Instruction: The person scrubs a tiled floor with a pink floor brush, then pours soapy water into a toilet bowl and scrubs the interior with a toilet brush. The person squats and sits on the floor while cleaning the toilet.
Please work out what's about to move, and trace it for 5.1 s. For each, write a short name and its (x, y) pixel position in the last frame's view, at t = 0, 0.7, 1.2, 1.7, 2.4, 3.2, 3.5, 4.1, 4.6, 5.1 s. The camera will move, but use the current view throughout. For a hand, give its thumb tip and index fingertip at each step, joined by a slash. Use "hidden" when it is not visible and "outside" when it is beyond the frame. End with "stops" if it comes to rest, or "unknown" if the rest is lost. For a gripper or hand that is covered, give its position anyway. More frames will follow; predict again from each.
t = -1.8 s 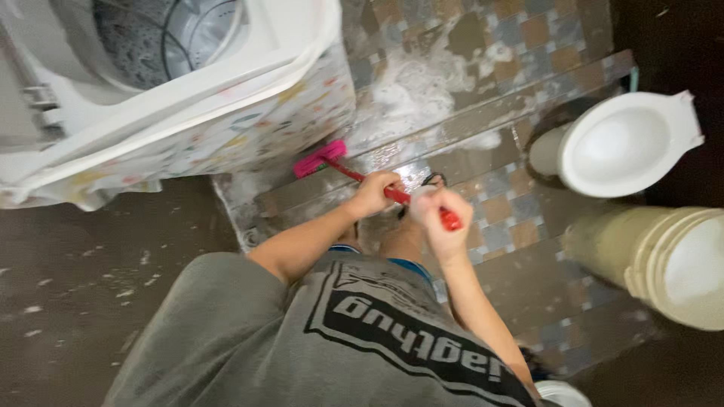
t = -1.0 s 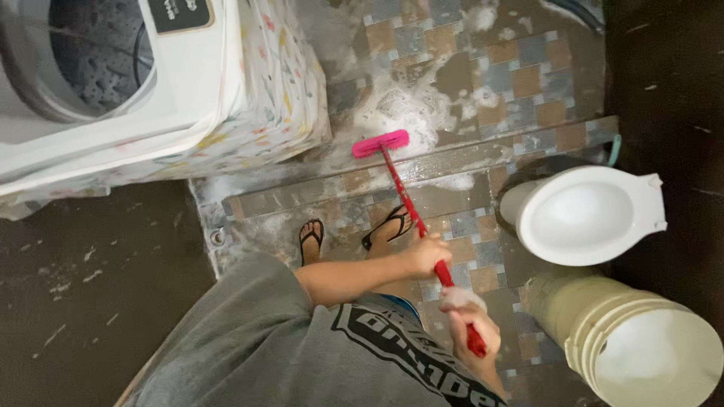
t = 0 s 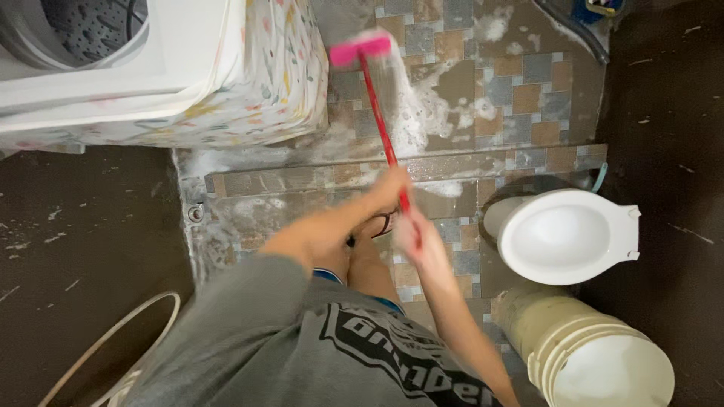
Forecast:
pink floor brush with long red handle: (379, 121) (376, 146) (359, 149) (341, 139) (342, 77) (379, 114) (403, 186) (418, 185) (449, 164) (451, 141)
left hand: (411, 186)/(407, 187) (400, 229)/(393, 216) (389, 217)/(381, 210) (378, 207)/(372, 198) (371, 153)/(366, 151) (393, 203)/(390, 202) (413, 269)/(407, 266) (424, 263)/(421, 257) (471, 249)/(469, 242) (478, 211)/(476, 209)
right hand: (411, 208)/(416, 222) (392, 242)/(390, 240) (378, 228)/(383, 243) (366, 223)/(371, 226) (368, 163)/(372, 176) (395, 224)/(394, 215) (409, 294)/(406, 307) (414, 295)/(414, 291) (479, 267)/(481, 260) (507, 219)/(510, 225)

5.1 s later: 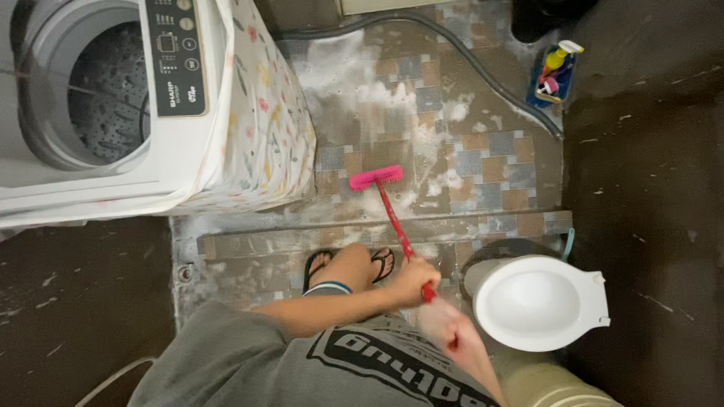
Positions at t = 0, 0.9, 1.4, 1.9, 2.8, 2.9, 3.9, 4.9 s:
pink floor brush with long red handle: (398, 228) (338, 69) (330, 19) (399, 21) (456, 104) (448, 167) (509, 171) (532, 138)
left hand: (427, 289)/(424, 288) (379, 123)/(375, 120) (381, 81)/(375, 77) (430, 90)/(427, 88) (455, 193)/(456, 188) (442, 258)/(443, 251) (469, 244)/(470, 235) (464, 180)/(469, 176)
right hand: (446, 299)/(448, 306) (382, 119)/(387, 117) (378, 53)/(389, 56) (425, 92)/(426, 89) (472, 189)/(470, 179) (462, 240)/(460, 227) (464, 251)/(462, 252) (469, 189)/(473, 188)

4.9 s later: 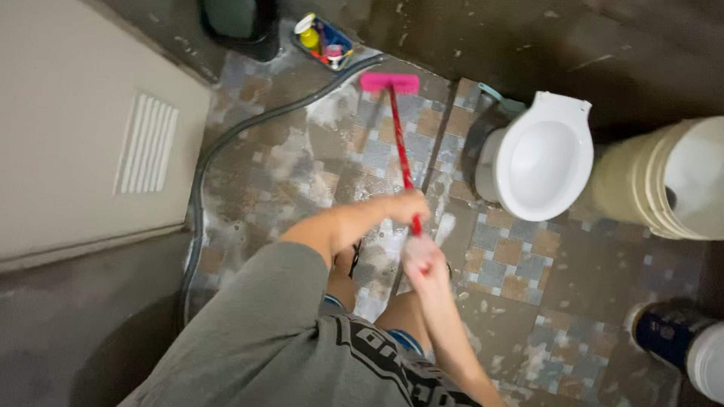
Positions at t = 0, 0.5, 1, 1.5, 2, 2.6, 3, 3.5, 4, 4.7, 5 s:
pink floor brush with long red handle: (402, 150) (431, 194) (423, 220) (404, 208) (419, 176) (435, 229) (442, 190) (429, 217) (444, 188) (465, 110) (420, 119)
left hand: (415, 226)/(413, 221) (444, 279)/(446, 275) (435, 297)/(433, 295) (422, 286)/(418, 283) (431, 265)/(431, 257) (450, 301)/(448, 297) (449, 273)/(447, 266) (438, 303)/(438, 292) (458, 261)/(455, 254) (463, 199)/(463, 194) (425, 207)/(423, 202)
right hand: (435, 247)/(435, 241) (466, 311)/(466, 306) (458, 312)/(458, 311) (438, 317)/(438, 312) (437, 302)/(438, 281) (467, 351)/(460, 335) (468, 315)/(459, 299) (449, 338)/(444, 328) (478, 297)/(478, 291) (481, 226)/(475, 213) (445, 231)/(444, 226)

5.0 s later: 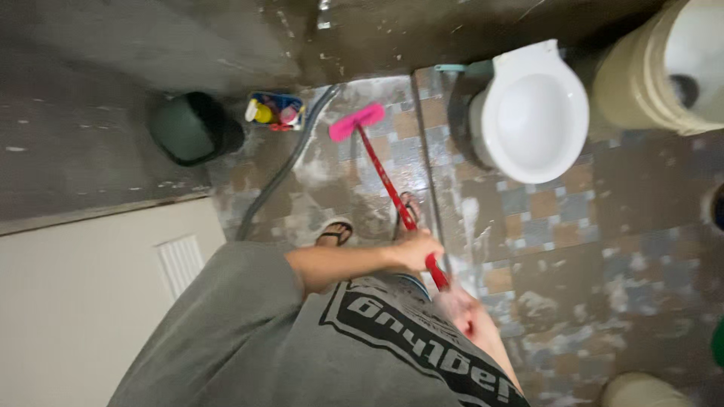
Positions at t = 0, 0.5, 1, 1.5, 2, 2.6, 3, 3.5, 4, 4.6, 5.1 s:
pink floor brush with long red handle: (390, 189) (355, 224) (373, 237) (368, 321) (339, 394) (351, 377) (401, 386) (446, 319) (477, 271) (509, 272) (510, 227)
left hand: (434, 262)/(429, 259) (372, 309)/(374, 307) (372, 319)/(374, 316) (341, 396)/(343, 388) outside outside outside (453, 367)/(459, 369) (486, 316)/(497, 316) (516, 309)/(515, 304) (512, 263)/(509, 257)
right hand: (458, 290)/(455, 286) (389, 330)/(392, 330) (375, 362)/(374, 360) outside outside outside outside outside outside outside (571, 337)/(567, 353)

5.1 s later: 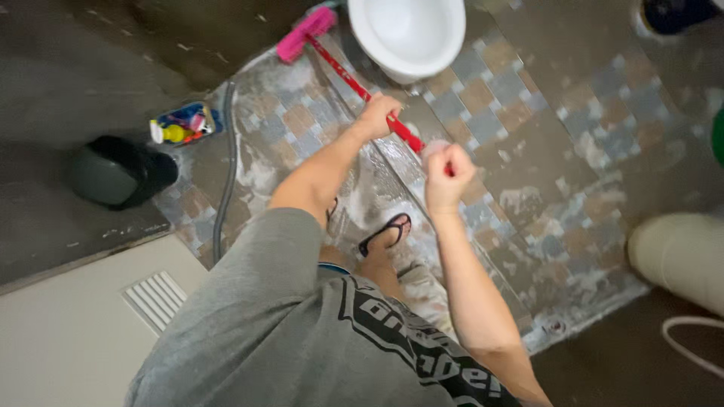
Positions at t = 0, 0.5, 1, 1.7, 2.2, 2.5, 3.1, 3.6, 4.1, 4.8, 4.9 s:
pink floor brush with long red handle: (358, 88) (438, 180) (522, 233) (452, 218) (386, 190) (379, 178) (377, 175) (399, 193) (489, 177) (589, 159) (566, 182)
left hand: (406, 135)/(399, 130) (484, 225)/(489, 218) (558, 291)/(562, 282) (437, 261)/(439, 248) (371, 247)/(363, 241) (381, 233)/(369, 234) (374, 225)/(365, 229) (395, 245)/(386, 244) (472, 238)/(463, 231) (556, 229)/(551, 219) (546, 246)/(543, 235)
right hand: (444, 157)/(448, 175) (588, 282)/(581, 295) outside (460, 311)/(458, 320) (330, 256)/(330, 268) (338, 254)/(334, 260) (323, 246)/(321, 258) (365, 247)/(357, 256) (474, 243)/(466, 260) (606, 217)/(593, 240) (594, 239)/(584, 262)

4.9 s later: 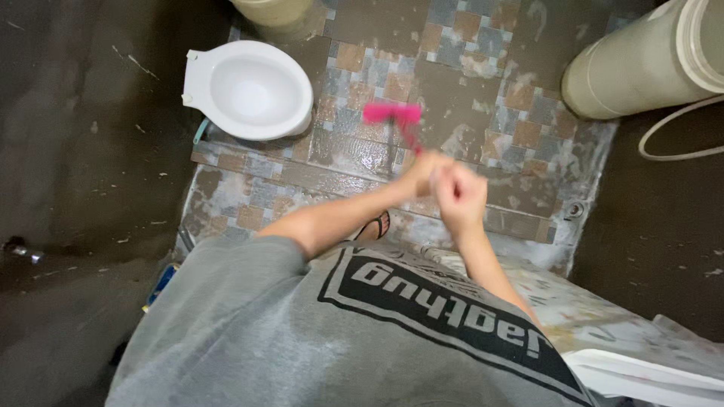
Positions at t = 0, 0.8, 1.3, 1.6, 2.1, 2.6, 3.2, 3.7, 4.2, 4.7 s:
pink floor brush with long red handle: (411, 139) (409, 144) (425, 92) (436, 76) (443, 57) (454, 86) (511, 137) (523, 152) (552, 180) (546, 223)
left hand: (451, 184)/(444, 178) (449, 190)/(441, 183) (457, 164)/(450, 158) (462, 151)/(456, 143) (475, 126)/(468, 119) (474, 164)/(468, 156) (518, 216)/(514, 208) (519, 225)/(516, 218) (528, 252)/(527, 246) (518, 293)/(517, 285)
right hand: (440, 173)/(449, 192) (425, 180)/(435, 196) (441, 155)/(448, 169) (447, 131)/(454, 147) (461, 103)/(468, 119) (458, 145)/(466, 161) (516, 197)/(514, 211) (523, 207)/(521, 221) (545, 234)/(539, 246) (537, 278)/(532, 287)

